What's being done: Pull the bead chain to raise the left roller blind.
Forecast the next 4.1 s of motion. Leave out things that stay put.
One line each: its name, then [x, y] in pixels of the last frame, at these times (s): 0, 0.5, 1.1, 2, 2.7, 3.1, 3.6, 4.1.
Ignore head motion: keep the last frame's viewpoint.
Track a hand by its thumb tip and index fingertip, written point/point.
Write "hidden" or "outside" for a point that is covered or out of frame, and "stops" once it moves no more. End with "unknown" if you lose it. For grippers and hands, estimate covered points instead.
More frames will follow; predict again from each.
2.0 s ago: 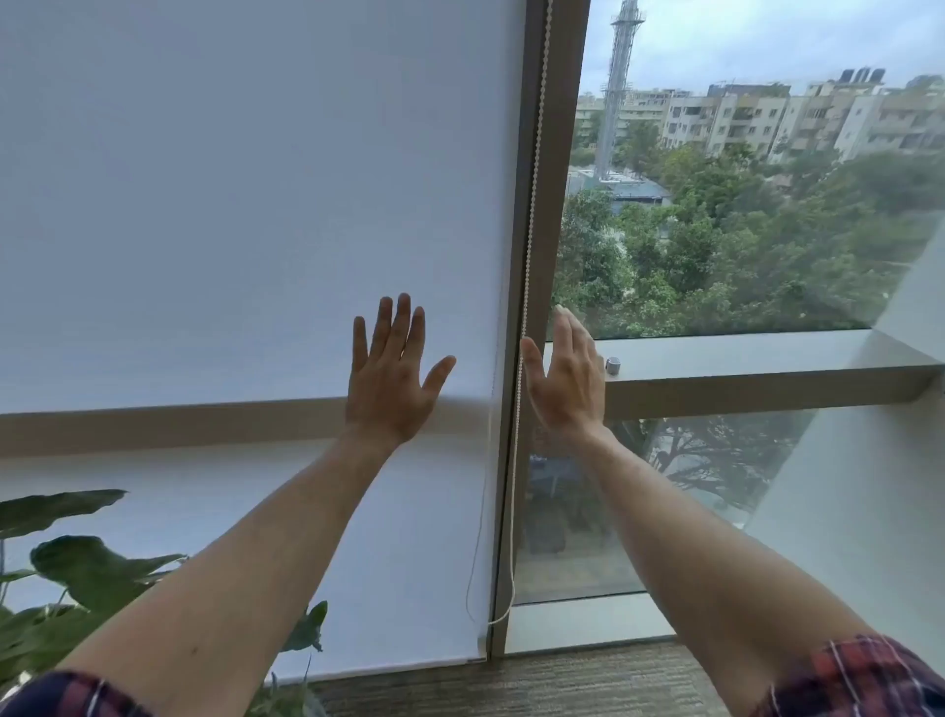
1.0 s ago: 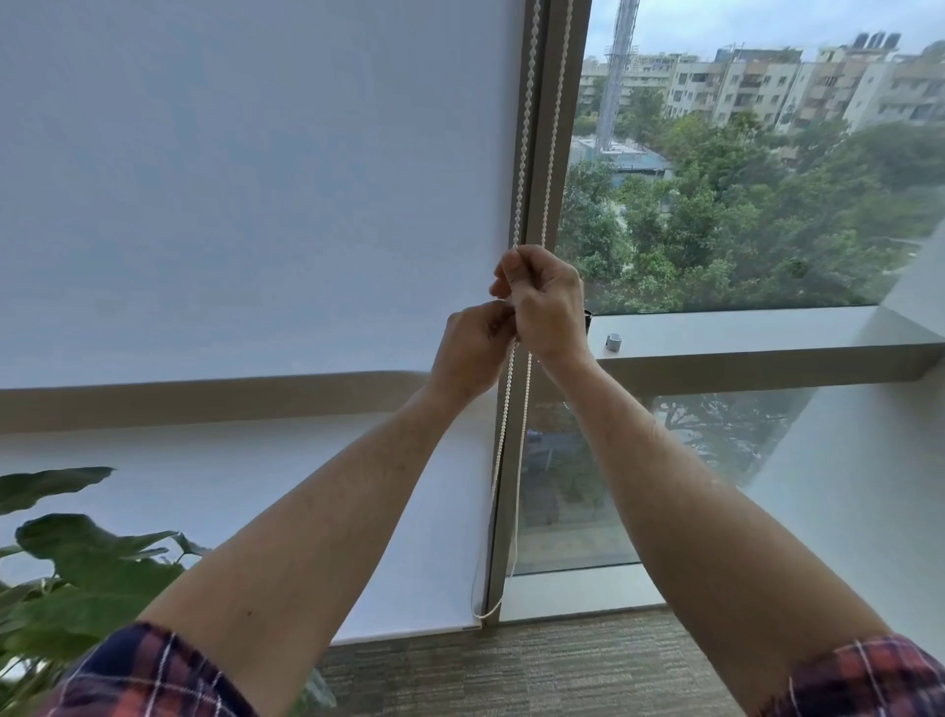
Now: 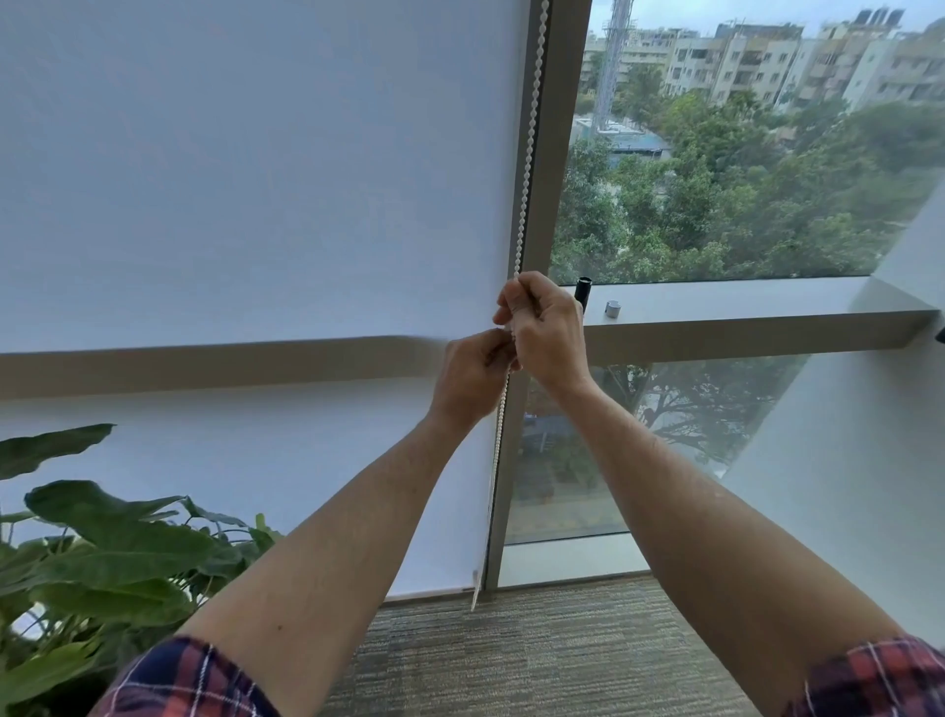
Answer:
white bead chain: [512, 328] [529, 289] [544, 360] [517, 324] [531, 267] [538, 274] [530, 305] [517, 272]
white roller blind: [251, 273] [228, 250] [234, 278] [259, 249] [262, 214] [262, 227] [275, 238] [285, 221]
left hand: [509, 343]/[519, 365] [532, 353]/[530, 374] [549, 419]/[543, 424] [534, 199]/[559, 215] [527, 282]/[551, 296] [535, 382]/[548, 387] [532, 204]/[565, 234] [512, 270]/[529, 296]
right hand: [509, 285]/[500, 304] [545, 113]/[523, 147] [550, 211]/[533, 249] [512, 344]/[503, 376] [545, 137]/[516, 163] [537, 284]/[522, 311] [514, 324]/[508, 351] [546, 233]/[512, 239]

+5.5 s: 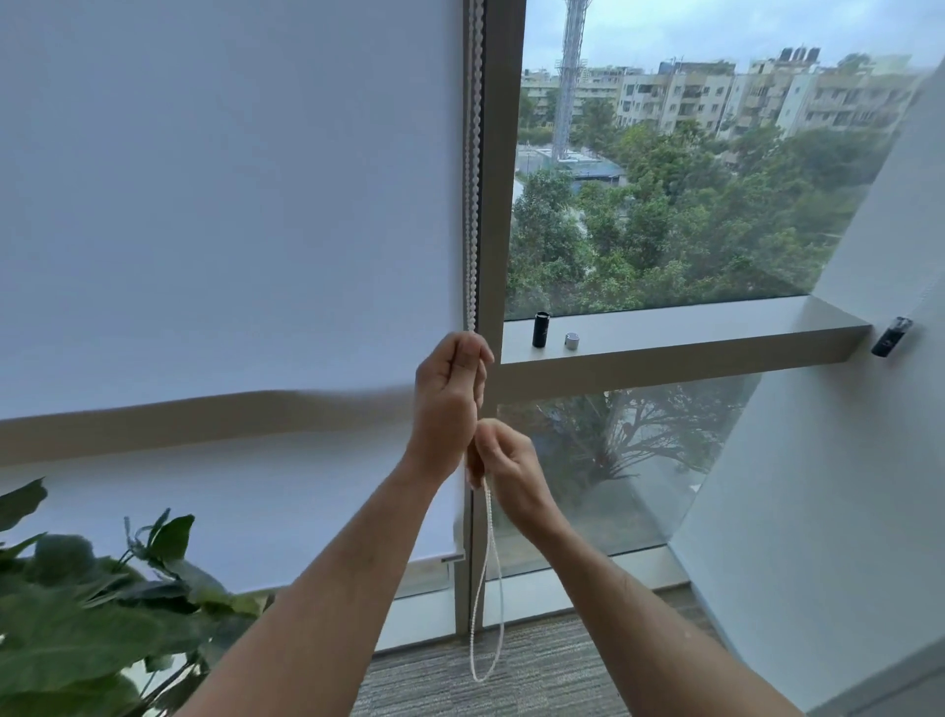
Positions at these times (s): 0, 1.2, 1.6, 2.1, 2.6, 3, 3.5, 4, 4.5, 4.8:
white bead chain: [471, 325] [462, 310] [463, 307] [472, 353] [473, 325] [480, 252] [485, 325] [482, 292] [474, 234] [468, 308]
white roller blind: [229, 281] [199, 271] [207, 259] [211, 245] [209, 229] [219, 214] [227, 194] [212, 179] [202, 155] [201, 126]
left hand: [470, 337]/[490, 359] [441, 119]/[498, 145] [459, 311]/[477, 349] [468, 366]/[482, 398] [421, 160]/[469, 176] [475, 260]/[494, 290] [481, 378]/[493, 406] [456, 340]/[483, 357] [472, 211]/[501, 240] [470, 332]/[488, 354]
right hand: [477, 417]/[460, 445] [453, 326]/[438, 367] [480, 388]/[452, 409] [461, 216]/[440, 253] [458, 346]/[442, 384] [470, 407]/[446, 432] [500, 166]/[458, 177] [480, 300]/[464, 335] [465, 386]/[459, 422] [497, 341]/[463, 353]

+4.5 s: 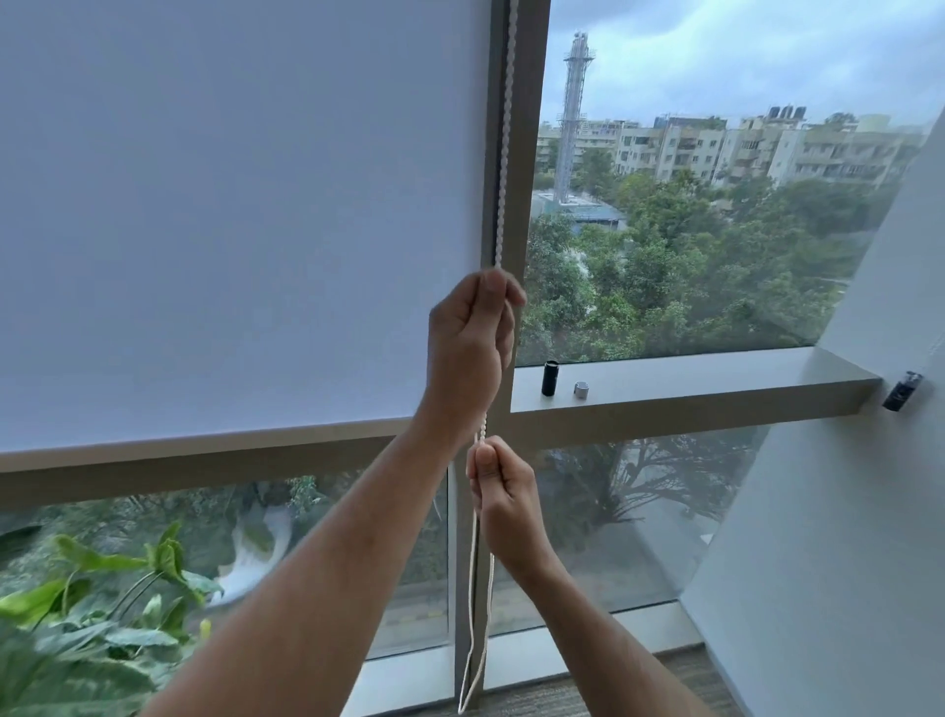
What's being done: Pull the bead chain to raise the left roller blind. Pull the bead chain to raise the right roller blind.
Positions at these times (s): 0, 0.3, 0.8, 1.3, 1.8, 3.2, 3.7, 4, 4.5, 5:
white bead chain: [493, 296] [485, 367] [483, 400] [488, 350] [490, 242] [501, 101] [525, 113] [493, 93] [491, 24] outside
white roller blind: [236, 222] [237, 194] [220, 169] [213, 124] [211, 59] outside outside outside outside hidden
left hand: [493, 277]/[522, 306] [487, 390]/[505, 413] [485, 444]/[500, 469] [445, 275]/[476, 272] [480, 245]/[504, 273] outside [525, 175]/[543, 207] outside outside outside/[558, 47]
right hand: [480, 443]/[474, 481] [513, 399]/[478, 409] [489, 254]/[462, 288] [480, 406]/[470, 447] [493, 390]/[455, 405] [522, 175]/[475, 205] outside outside outside outside

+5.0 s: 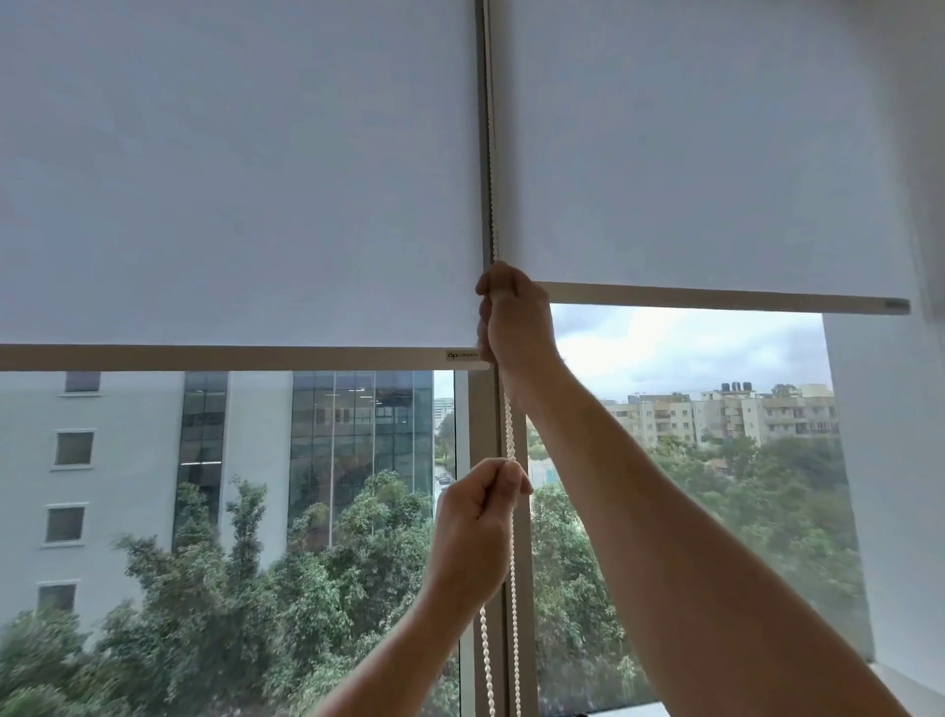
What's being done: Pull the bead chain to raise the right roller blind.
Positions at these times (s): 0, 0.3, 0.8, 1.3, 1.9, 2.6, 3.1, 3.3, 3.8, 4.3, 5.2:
white bead chain: [509, 429] [487, 407] [505, 326] [501, 358] [478, 338] [475, 277] [483, 237] [483, 266] [472, 209] [483, 304] [489, 226]
white roller blind: [239, 185] [238, 142] [225, 61] outside outside outside outside outside outside outside outside
left hand: [512, 467]/[531, 499] [449, 283]/[479, 302] [490, 269]/[520, 285] [505, 400]/[532, 422] [474, 241]/[496, 261] [477, 273]/[507, 299] [433, 260]/[462, 296] [462, 148]/[481, 178] [467, 225]/[498, 238] [480, 359]/[504, 381] [478, 190]/[508, 184]
right hand: [503, 290]/[478, 295] [491, 316]/[471, 340] [500, 362]/[466, 391] [495, 209]/[460, 232] [479, 392]/[461, 424] [513, 143]/[466, 181] [483, 242]/[463, 261] [466, 288]/[450, 319] [510, 249]/[460, 283] [491, 166]/[466, 192] [463, 283]/[453, 342]

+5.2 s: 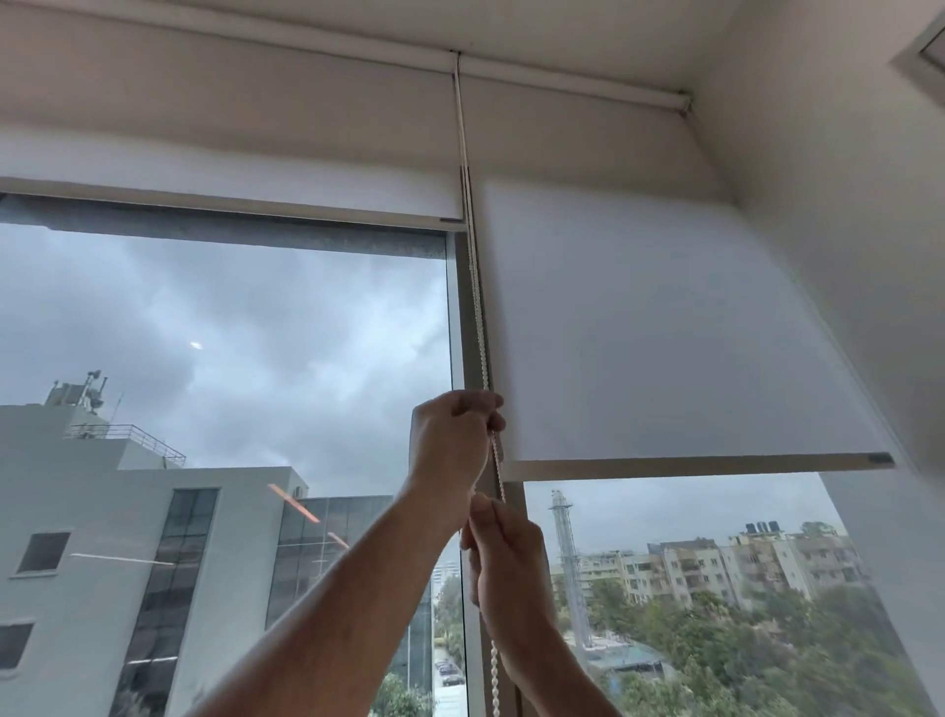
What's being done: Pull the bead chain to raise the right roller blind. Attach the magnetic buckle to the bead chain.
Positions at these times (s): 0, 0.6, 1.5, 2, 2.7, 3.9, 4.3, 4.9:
white bead chain: [492, 444] [485, 459] [480, 411] [480, 393] [477, 505] outside outside outside
white roller blind: [229, 118] [211, 120] [189, 80] [177, 76] [247, 161] hidden hidden hidden
left hand: [480, 411]/[506, 409] [491, 500]/[508, 514] [468, 354]/[486, 371] [475, 406]/[499, 437] [480, 532]/[493, 561] outside outside outside
right hand: [472, 496]/[465, 554] [482, 381]/[461, 377] [469, 435]/[454, 475] [478, 354]/[456, 356] [461, 471]/[452, 479] outside outside outside

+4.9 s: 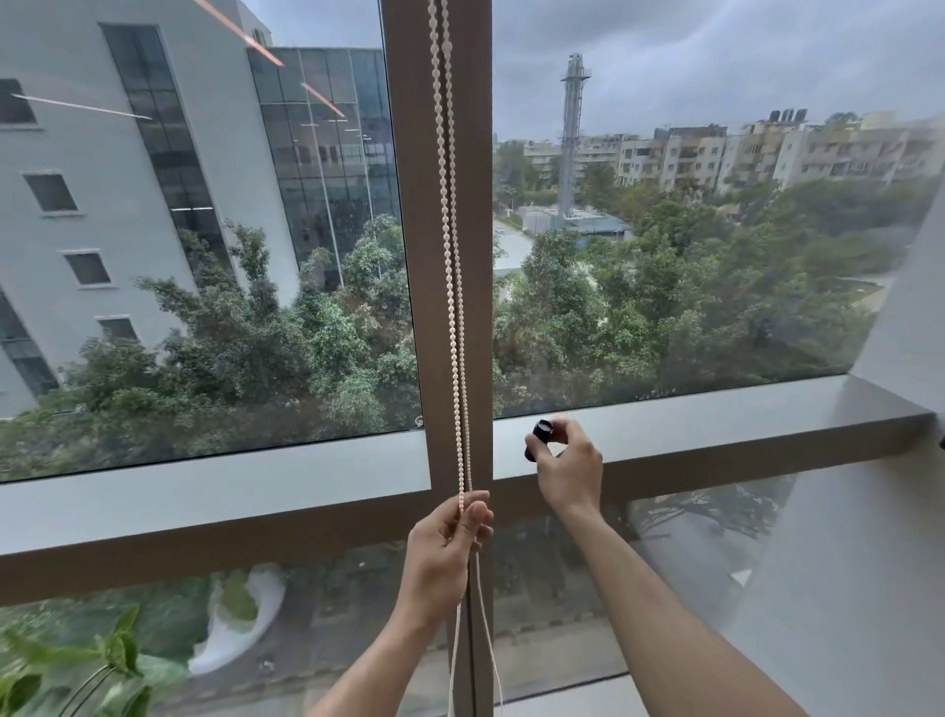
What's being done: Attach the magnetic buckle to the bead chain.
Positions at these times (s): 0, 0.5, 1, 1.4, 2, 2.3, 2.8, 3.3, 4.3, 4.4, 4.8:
white bead chain: [459, 392] [446, 437] [443, 454] [435, 458] [440, 459] [440, 453] [424, 455] [431, 444] [438, 445] [440, 448] [445, 416]
black cylindrical magnetic buckle: [539, 438] [483, 486] [447, 512] [430, 524] [422, 535] [414, 538] [422, 555] [428, 548] [438, 549] [436, 550] [421, 569]
small silver magnetic cap: hidden [570, 453] [570, 453] [570, 453] [570, 453] [570, 453] [570, 453] [574, 450] [500, 470] [478, 488] [346, 491]
left hand: [481, 508]/[492, 499] [447, 519]/[441, 504] [427, 528]/[428, 512] [420, 537]/[421, 518] [422, 544]/[418, 517] [421, 551]/[413, 511] [418, 538]/[407, 505] [423, 526]/[427, 507] [430, 529]/[432, 512] [429, 529]/[429, 510] [417, 540]/[421, 558]
right hand: [530, 437]/[542, 430] [473, 496]/[470, 470] [441, 530]/[433, 494] [416, 542]/[417, 512] [413, 555]/[421, 537] [417, 567]/[423, 540] [428, 547]/[422, 523] [563, 456]/[578, 439] [490, 462]/[506, 457] [464, 490]/[481, 473] [346, 504]/[350, 465]

